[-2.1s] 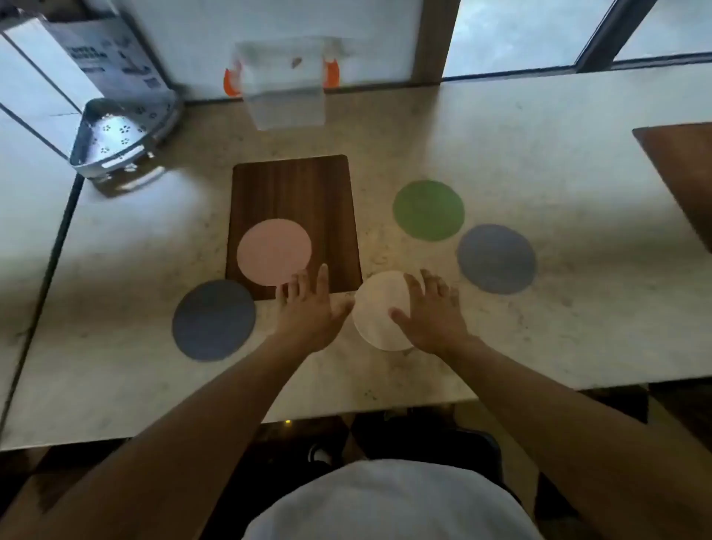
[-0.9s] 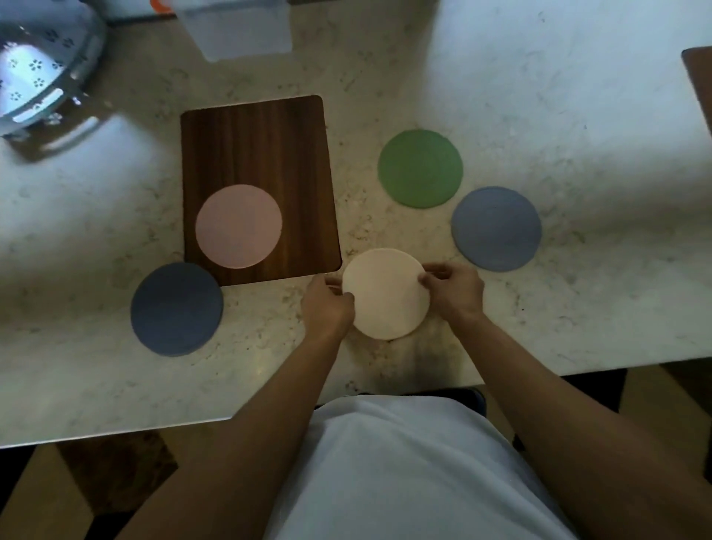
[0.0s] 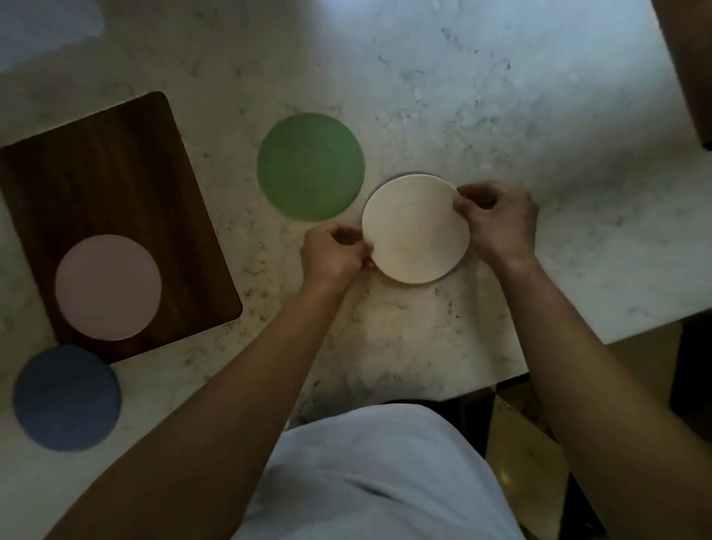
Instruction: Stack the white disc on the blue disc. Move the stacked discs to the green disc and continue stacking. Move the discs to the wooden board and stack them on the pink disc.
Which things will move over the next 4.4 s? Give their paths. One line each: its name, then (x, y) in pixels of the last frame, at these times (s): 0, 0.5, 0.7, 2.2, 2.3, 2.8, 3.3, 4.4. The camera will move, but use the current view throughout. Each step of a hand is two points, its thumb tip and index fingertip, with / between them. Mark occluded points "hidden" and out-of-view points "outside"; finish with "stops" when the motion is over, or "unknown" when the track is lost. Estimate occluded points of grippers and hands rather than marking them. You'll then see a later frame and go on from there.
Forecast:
white disc: (416, 228) (408, 223) (410, 223) (302, 164) (302, 164) (308, 170) (275, 169) (89, 301)
left hand: (369, 250)/(362, 242) (365, 238)/(366, 234) (366, 236)/(367, 238) (264, 184)/(253, 176) (262, 184)/(255, 174) (262, 187)/(255, 179) (254, 189)/(266, 188) (40, 317)/(41, 317)
right hand: (455, 198)/(457, 189) (453, 199)/(459, 189) (456, 200)/(466, 192) (336, 132)/(344, 121) (338, 132)/(345, 124) (346, 144)/(354, 138) (294, 146)/(290, 137) (123, 266)/(137, 248)

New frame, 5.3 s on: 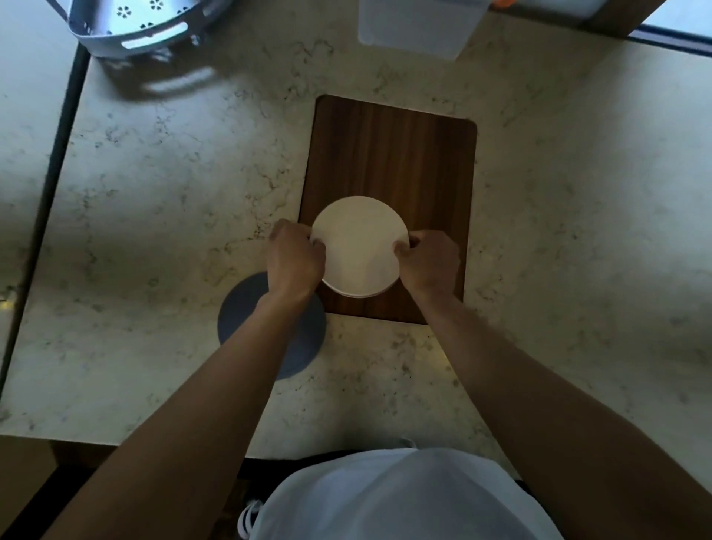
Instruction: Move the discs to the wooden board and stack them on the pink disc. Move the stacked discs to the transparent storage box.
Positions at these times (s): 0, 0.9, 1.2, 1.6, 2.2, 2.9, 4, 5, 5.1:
white disc: (359, 246) (293, 289) (264, 321) (266, 325) (268, 331) (283, 313) outside outside outside
plain pink disc: hidden (303, 337) (283, 366) hidden hidden hidden hidden hidden hidden
dark blue disc: (271, 324) (271, 324) (271, 324) (283, 372) (284, 380) (289, 364) hidden hidden hidden
left hand: (314, 236)/(314, 244) (249, 284)/(255, 274) (224, 321)/(229, 307) (220, 320)/(223, 323) (233, 319)/(222, 323) (242, 285)/(245, 289) outside outside outside
right hand: (399, 237)/(405, 233) (332, 280)/(346, 266) (305, 304)/(321, 288) (305, 310)/(313, 301) (310, 317)/(324, 300) (333, 288)/(331, 292) outside outside outside

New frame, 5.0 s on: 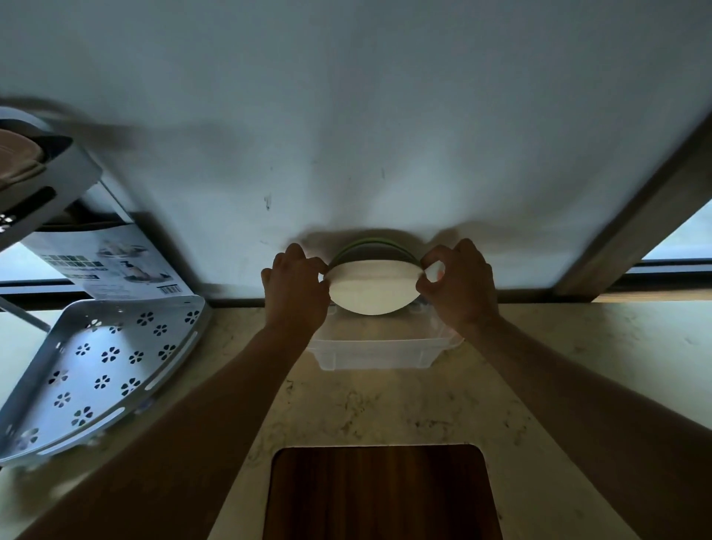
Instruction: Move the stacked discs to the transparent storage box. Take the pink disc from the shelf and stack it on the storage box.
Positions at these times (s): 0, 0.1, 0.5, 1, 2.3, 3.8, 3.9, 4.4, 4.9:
pink embossed discs with hanging tab: (11, 156) (11, 156) (11, 156) (11, 156) (11, 156) outside outside (87, 131) (308, 261)
left hand: (324, 279)/(323, 268) (324, 279)/(324, 267) (323, 273)/(324, 263) (325, 269)/(323, 263) (212, 272)/(215, 255) outside outside outside (79, 182)/(141, 165)
right hand: (421, 278)/(425, 266) (422, 276)/(424, 265) (423, 271)/(426, 260) (416, 273)/(425, 263) (324, 266)/(334, 255) outside outside outside (241, 67)/(173, 47)

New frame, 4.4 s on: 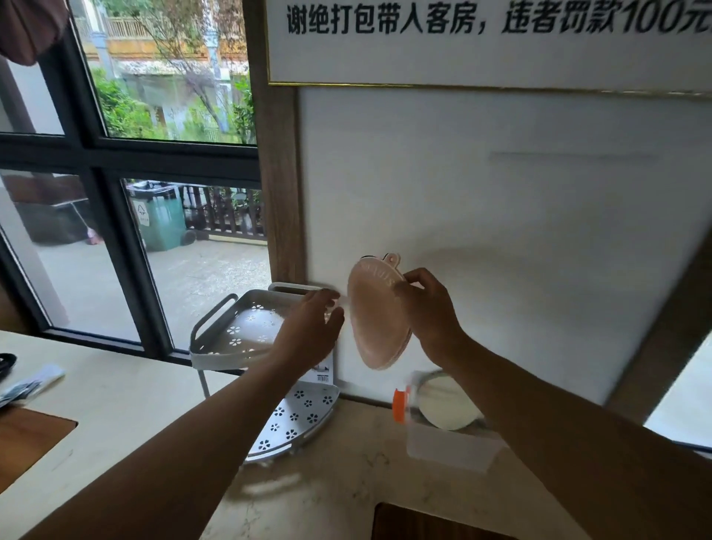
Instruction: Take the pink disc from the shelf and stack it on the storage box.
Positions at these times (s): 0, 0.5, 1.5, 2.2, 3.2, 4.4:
pink embossed discs with hanging tab: (378, 312) (440, 372) (466, 376) (452, 399) (450, 402) (451, 396)
left hand: (339, 307)/(339, 295) (401, 334)/(407, 330) (439, 347)/(444, 351) (426, 373)/(430, 372) (427, 379)/(430, 370) (427, 381)/(433, 368)
right hand: (394, 282)/(394, 287) (464, 327)/(452, 322) (488, 342)/(482, 343) (470, 375)/(467, 370) (471, 384)/(472, 373) (471, 385)/(475, 378)

